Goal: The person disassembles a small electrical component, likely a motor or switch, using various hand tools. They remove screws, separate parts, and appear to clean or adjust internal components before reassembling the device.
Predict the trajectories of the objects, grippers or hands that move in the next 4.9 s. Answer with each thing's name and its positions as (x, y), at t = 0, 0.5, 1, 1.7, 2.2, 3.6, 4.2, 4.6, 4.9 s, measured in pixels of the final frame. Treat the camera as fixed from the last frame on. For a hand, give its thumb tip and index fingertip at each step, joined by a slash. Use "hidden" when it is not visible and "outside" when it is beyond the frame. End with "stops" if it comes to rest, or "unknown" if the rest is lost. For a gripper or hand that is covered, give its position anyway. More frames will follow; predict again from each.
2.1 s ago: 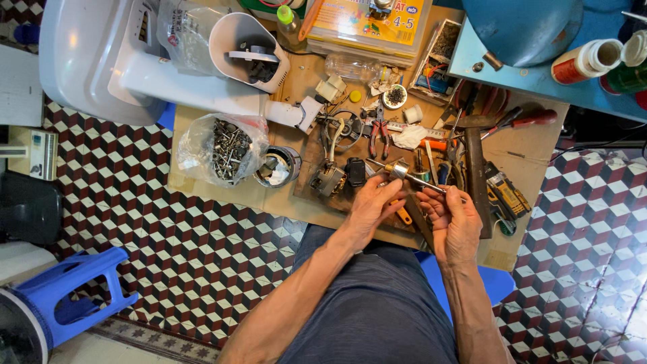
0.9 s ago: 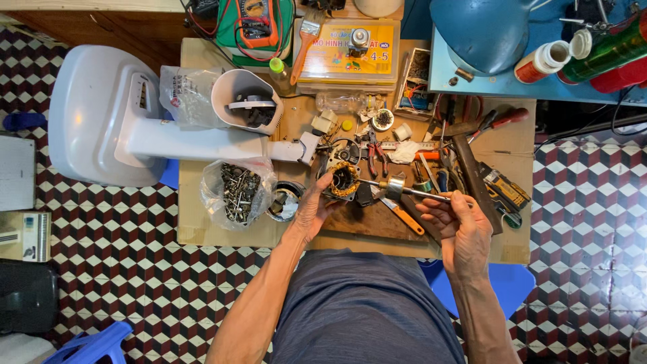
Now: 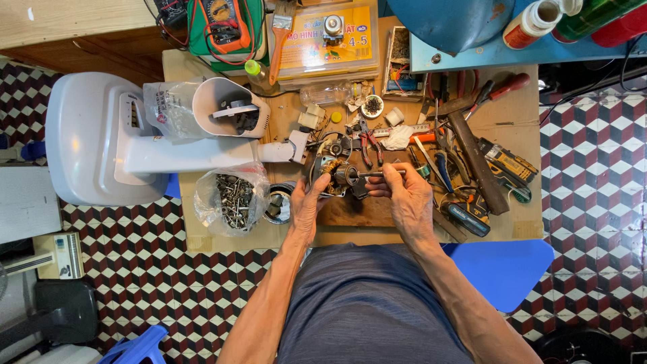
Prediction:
metal rotor with shaft: (347, 176) (342, 176) (335, 176) (333, 178) (317, 176) (361, 146) stops
motor stator with copper windings: (335, 178) (337, 175) (333, 176) (330, 178) (317, 176) (361, 146) stops
thin flat metal tool: (428, 159) (428, 159) (428, 159) (426, 160) (425, 161) (446, 125) (415, 121) (406, 126) (402, 129)
left hand: (324, 179)/(321, 173) (326, 175)/(322, 172) (318, 177)/(315, 163) (311, 176)/(316, 166) (295, 176)/(317, 174) (345, 134)/(348, 140) (341, 135)/(349, 145) stops
right hand: (390, 166)/(379, 171) (371, 171)/(364, 174) (349, 173)/(356, 176) (338, 168)/(357, 170) (426, 182)/(432, 188) (431, 122)/(432, 115) (389, 120)/(395, 122) (380, 125)/(385, 130) (379, 128)/(383, 131)

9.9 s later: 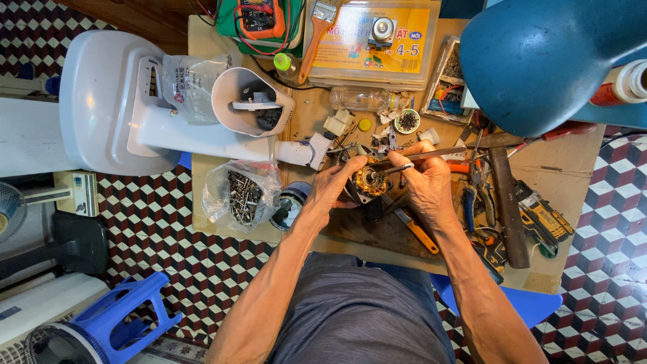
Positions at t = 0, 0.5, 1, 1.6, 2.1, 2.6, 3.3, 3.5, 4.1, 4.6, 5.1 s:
metal rotor with shaft: (373, 179) (368, 173) (345, 193) (337, 218) (337, 220) (339, 222) (350, 231) (363, 236) (400, 256) (426, 245) (426, 238)
motor stator with copper windings: (369, 180) (365, 176) (342, 194) (324, 216) (319, 221) (323, 219) (318, 212) (319, 208) (327, 211) (326, 218) (324, 226)
thin flat metal tool: (423, 155) (413, 159) (463, 194) (438, 215) stops
left hand: (358, 162)/(359, 172) (353, 160)/(359, 170) (327, 184)/(336, 190) (335, 223)/(314, 201) (331, 237)/(299, 191) (337, 234)/(308, 191) (333, 222)/(310, 196) (333, 216)/(310, 195) (342, 220)/(316, 199) (340, 227)/(317, 196) (332, 237)/(309, 206)
right hand: (392, 157)/(399, 162) (384, 161)/(388, 161) (444, 208)/(446, 216) (353, 238)/(356, 236) (344, 242)/(354, 242) (349, 244)/(357, 246) (364, 256)/(368, 257) (372, 261)/(376, 260) (392, 285)/(394, 282) (411, 273)/(411, 279) (410, 265)/(407, 270)

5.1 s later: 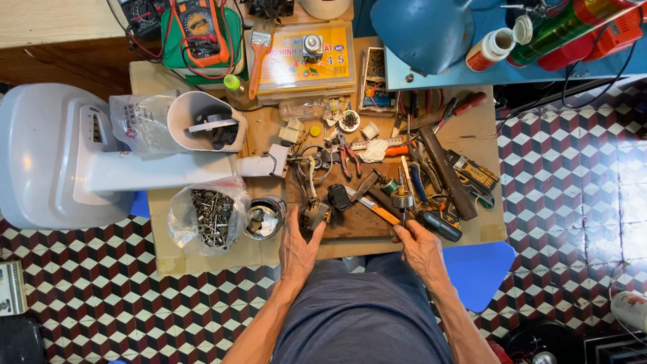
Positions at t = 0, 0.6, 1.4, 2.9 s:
metal rotor with shaft: (402, 200) (452, 166) (473, 154) (421, 159)
left hand: (323, 224)/(295, 203) (443, 85)/(448, 60) (450, 72)/(444, 71) (363, 127)/(370, 141)
right hand: (398, 227)/(396, 235) (441, 191)/(436, 199) (460, 177)/(452, 183) (413, 189)/(409, 195)

